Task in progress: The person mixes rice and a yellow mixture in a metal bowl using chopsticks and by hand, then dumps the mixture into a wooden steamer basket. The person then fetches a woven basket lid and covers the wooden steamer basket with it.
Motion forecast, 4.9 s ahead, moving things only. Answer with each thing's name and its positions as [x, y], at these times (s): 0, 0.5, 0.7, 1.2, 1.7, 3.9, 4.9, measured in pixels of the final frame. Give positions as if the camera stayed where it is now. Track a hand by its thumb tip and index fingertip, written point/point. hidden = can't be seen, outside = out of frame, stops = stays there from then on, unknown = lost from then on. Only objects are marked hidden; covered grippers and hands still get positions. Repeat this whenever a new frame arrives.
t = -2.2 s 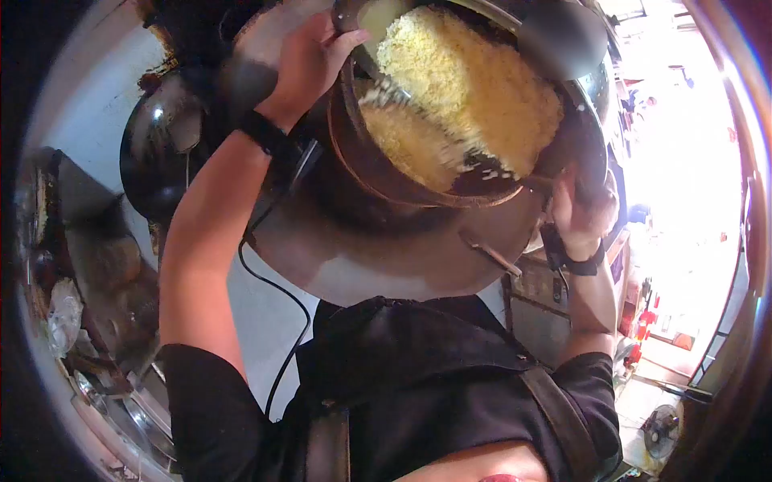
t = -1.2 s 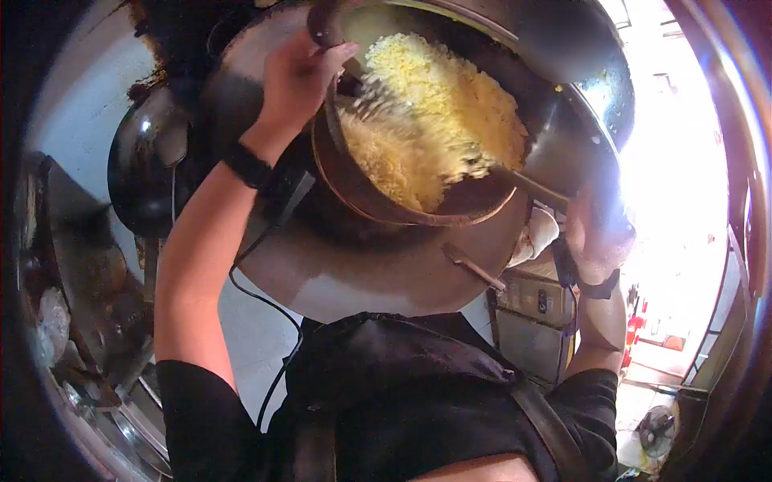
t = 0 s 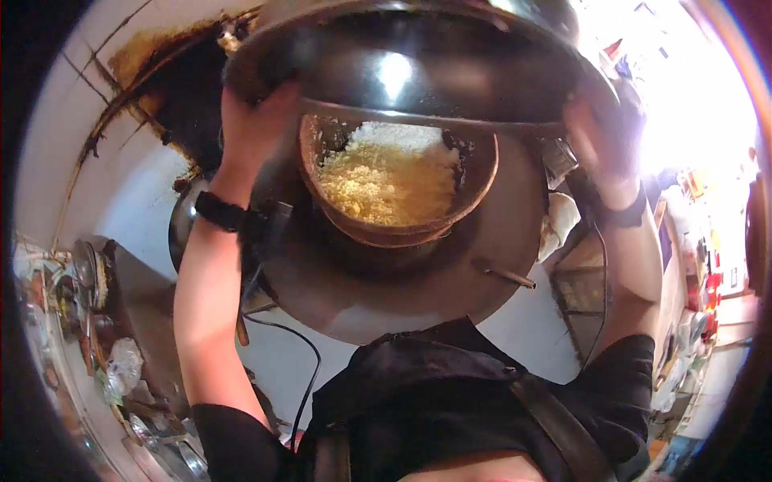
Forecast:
large metal bowl: [416, 60] [374, 56] [386, 56] [381, 68] [273, 105] outside hidden
left hand: [294, 76]/[283, 51] [311, 127]/[301, 121] [324, 139]/[310, 124] [305, 152]/[277, 124] [185, 237]/[191, 246] outside unknown
right hand: [567, 94]/[585, 78] [500, 55]/[508, 40] [407, 68]/[394, 50] [383, 59]/[381, 54] [448, 145]/[443, 141] outside unknown

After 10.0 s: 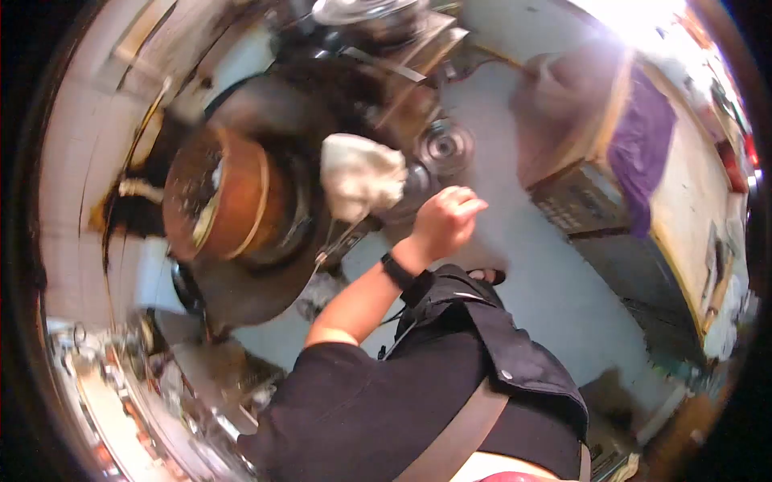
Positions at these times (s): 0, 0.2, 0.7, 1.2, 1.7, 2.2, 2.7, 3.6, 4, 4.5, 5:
left hand: [471, 213]/[485, 204] [541, 196]/[554, 193] [707, 280]/[706, 281] [700, 388]/[700, 391] unknown
right hand: [538, 380]/[540, 381] [586, 338]/[586, 344] [546, 411]/[544, 411] [601, 412]/[598, 412] unknown

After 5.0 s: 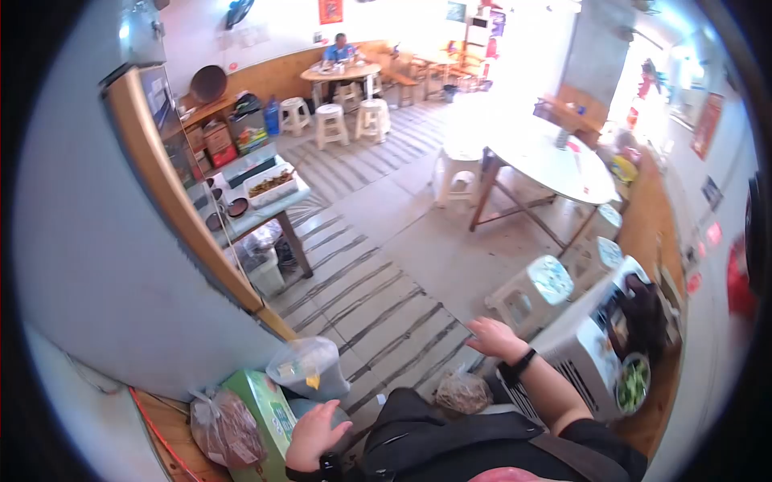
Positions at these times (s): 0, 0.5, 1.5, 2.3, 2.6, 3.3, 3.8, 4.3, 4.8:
woven basket lid: [207, 84] [207, 84] [207, 84] [207, 84] [210, 82] [210, 90] [222, 109] [288, 91] [349, 87]
left hand: [349, 423]/[335, 402] [390, 157]/[389, 147] [281, 97]/[276, 99] [242, 150]/[243, 154] [218, 117]/[216, 120] [263, 123]/[264, 126] [281, 122]/[283, 125] [312, 93]/[316, 98] [354, 93]/[356, 99]
right hand: [468, 340]/[469, 325] [497, 274]/[498, 274] [362, 147]/[366, 147] [235, 90]/[234, 87] [225, 72]/[225, 70] [211, 73]/[210, 72] [219, 81]/[218, 80] [283, 77]/[284, 75] [340, 71]/[341, 70]

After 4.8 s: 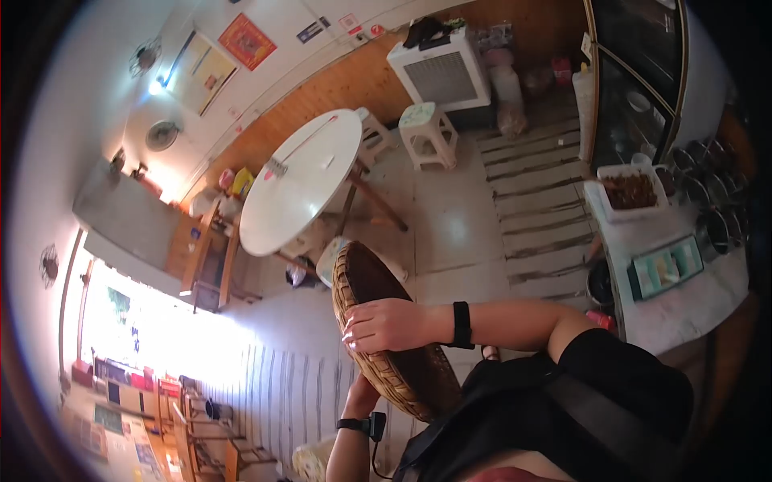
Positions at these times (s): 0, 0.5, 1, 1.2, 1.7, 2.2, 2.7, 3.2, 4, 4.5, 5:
woven basket lid: [388, 335] [465, 119] [506, 73] [529, 43] [581, 9] [596, 16] [590, 2] [592, 9] [628, 30] [636, 31] [635, 27]
left hand: [375, 362]/[383, 354] [434, 112]/[437, 114] [493, 36]/[493, 36] [518, 5]/[517, 5] outside outside/[588, 1] outside outside [614, 10]/[614, 11] [629, 10]/[630, 11] [626, 9]/[627, 8]
right hand: [369, 349]/[365, 345] [467, 93]/[463, 84] [541, 70]/[537, 72] [562, 38]/[557, 39] outside/[579, 0] [602, 7]/[606, 10] outside [588, 3]/[592, 6] [606, 10]/[609, 16] [607, 18]/[606, 21] [606, 10]/[608, 14]

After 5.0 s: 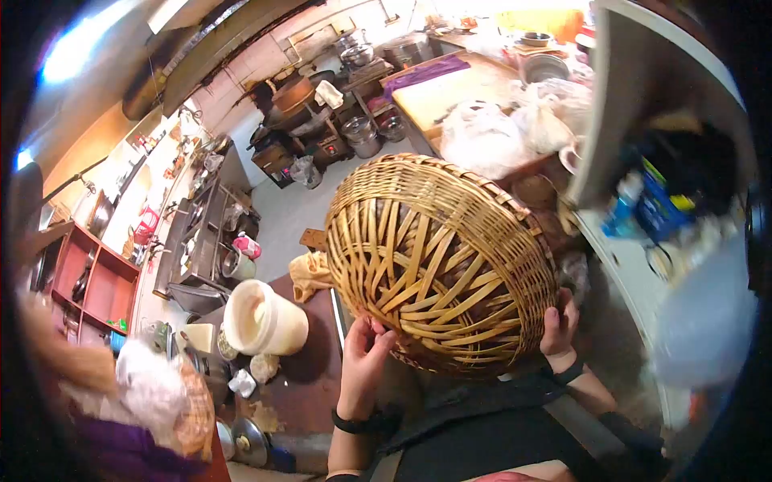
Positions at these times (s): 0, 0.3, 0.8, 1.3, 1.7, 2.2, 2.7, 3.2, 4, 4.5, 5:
woven basket lid: [440, 265] [432, 257] [384, 200] [306, 223] [280, 179] [306, 109] [324, 115] stops
white cloth: [328, 94] [328, 94] [328, 94] [328, 94] [328, 94] [328, 94] [356, 110] [355, 106] [322, 139] [368, 122] [369, 126]
left hand: [393, 329]/[381, 328] [397, 303]/[390, 301] [338, 198]/[332, 199] [287, 196]/[284, 196] [263, 154]/[262, 155] [285, 94]/[284, 98] [307, 94]/[307, 96] [331, 118]/[333, 113] [315, 143]/[318, 147] [363, 110]/[360, 111] [368, 115]/[365, 117]
right hand: [551, 304]/[551, 286] [527, 278]/[530, 269] [443, 189]/[444, 189] [411, 159]/[412, 159] [424, 184]/[430, 186] [386, 120]/[389, 117] [359, 112]/[361, 103] [354, 110]/[354, 103] [333, 135]/[331, 134] [392, 111]/[393, 114] [403, 115]/[404, 117]

